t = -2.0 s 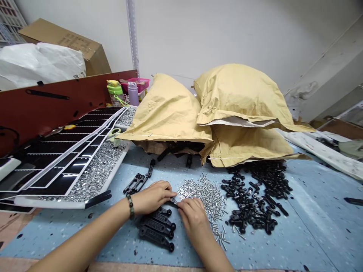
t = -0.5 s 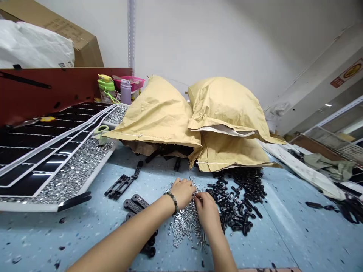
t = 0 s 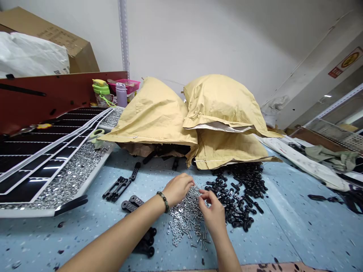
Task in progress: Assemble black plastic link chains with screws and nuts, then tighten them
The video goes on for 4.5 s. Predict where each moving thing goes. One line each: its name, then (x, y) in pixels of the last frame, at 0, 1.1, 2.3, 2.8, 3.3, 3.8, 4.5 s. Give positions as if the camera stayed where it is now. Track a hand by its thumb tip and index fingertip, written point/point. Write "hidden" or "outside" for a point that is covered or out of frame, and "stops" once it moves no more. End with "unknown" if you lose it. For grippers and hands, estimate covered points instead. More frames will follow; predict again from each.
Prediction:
black plastic link assembly: (137, 201) (137, 201) (137, 213) (135, 209) stops
left hand: (193, 183)/(195, 187) (136, 215)/(139, 219) (132, 216)/(145, 202) (128, 215)/(140, 197) (190, 192)/(192, 196) (189, 184)/(196, 187) (128, 233)/(139, 230)
right hand: (201, 196)/(201, 200) (153, 207)/(145, 211) (150, 210)/(143, 216) (166, 207)/(167, 198) (198, 198)/(194, 200) (197, 197)/(195, 197) (151, 225)/(152, 238)

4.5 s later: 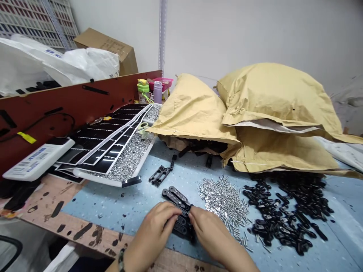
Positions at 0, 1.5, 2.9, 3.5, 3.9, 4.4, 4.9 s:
green electric screwdriver: hidden hidden (298, 231) (244, 196) (240, 188) (240, 187) (244, 188)
black plastic link assembly: (181, 231) (181, 225) (182, 220) stops
left hand: (175, 214)/(183, 214) (181, 221)/(180, 191) (185, 224)/(184, 187) (184, 226)/(185, 189) (185, 223)/(186, 187) (187, 192)/(188, 196) (187, 192)/(189, 196)
right hand: (192, 213)/(192, 225) (194, 222)/(186, 222) (250, 216)/(259, 203) (203, 183)/(206, 181) (203, 181)/(204, 177) (210, 180)/(210, 176) (208, 178)/(209, 177)

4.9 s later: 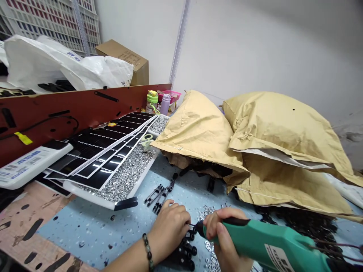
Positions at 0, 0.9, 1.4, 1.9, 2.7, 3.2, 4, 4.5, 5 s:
green electric screwdriver: (267, 246) (264, 237) (246, 227) (231, 220) (240, 216) (249, 232) (263, 252) (254, 248) outside
left hand: (187, 223)/(189, 229) outside/(184, 214) unknown
right hand: (219, 220)/(221, 218) (214, 215)/(216, 210) unknown

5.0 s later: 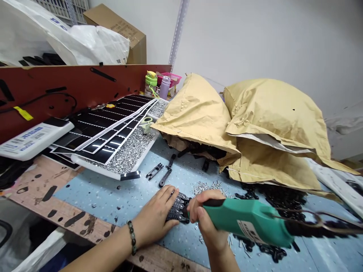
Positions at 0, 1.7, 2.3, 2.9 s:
green electric screwdriver: (247, 220) hidden (229, 214) outside
black plastic link assembly: (176, 217) (176, 217) (176, 217) (176, 233)
left hand: (175, 220)/(180, 192) (176, 220)/(181, 193) (175, 218)/(180, 193) (174, 237)/(181, 225)

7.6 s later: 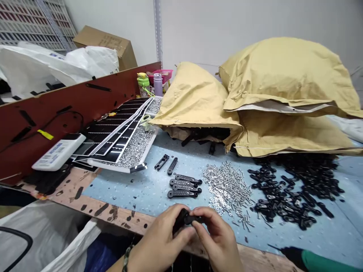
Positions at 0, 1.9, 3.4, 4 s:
green electric screwdriver: (326, 263) outside outside outside
black plastic link assembly: (186, 220) (195, 206) (196, 212) (197, 207)
left hand: (189, 227)/(192, 222) (193, 209)/(198, 206) (205, 185)/(210, 188) (196, 205)/(202, 213)
right hand: (197, 222)/(194, 216) outside/(342, 248) outside (291, 219)/(288, 201)

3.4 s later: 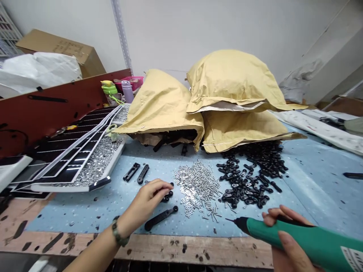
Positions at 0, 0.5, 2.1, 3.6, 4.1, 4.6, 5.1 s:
green electric screwdriver: (309, 243) (261, 219) (190, 191) hidden hidden hidden hidden
black plastic link assembly: (161, 218) (164, 212) (159, 217) (144, 212) (144, 212) (144, 212) (151, 210)
black adhesive strip: hidden hidden (100, 185) (100, 185) (121, 194) (148, 208) hidden
left hand: (170, 188)/(176, 190) (164, 211)/(170, 217) (163, 246)/(161, 218) (72, 201)/(82, 185) (84, 199)/(91, 183) (132, 225)/(143, 212) (132, 228)/(146, 210)
right hand: (278, 225)/(282, 210) (225, 205)/(226, 189) (161, 195)/(162, 191) (128, 194)/(125, 189) (120, 193)/(122, 189) (150, 203)/(151, 207) (157, 199)/(160, 194)

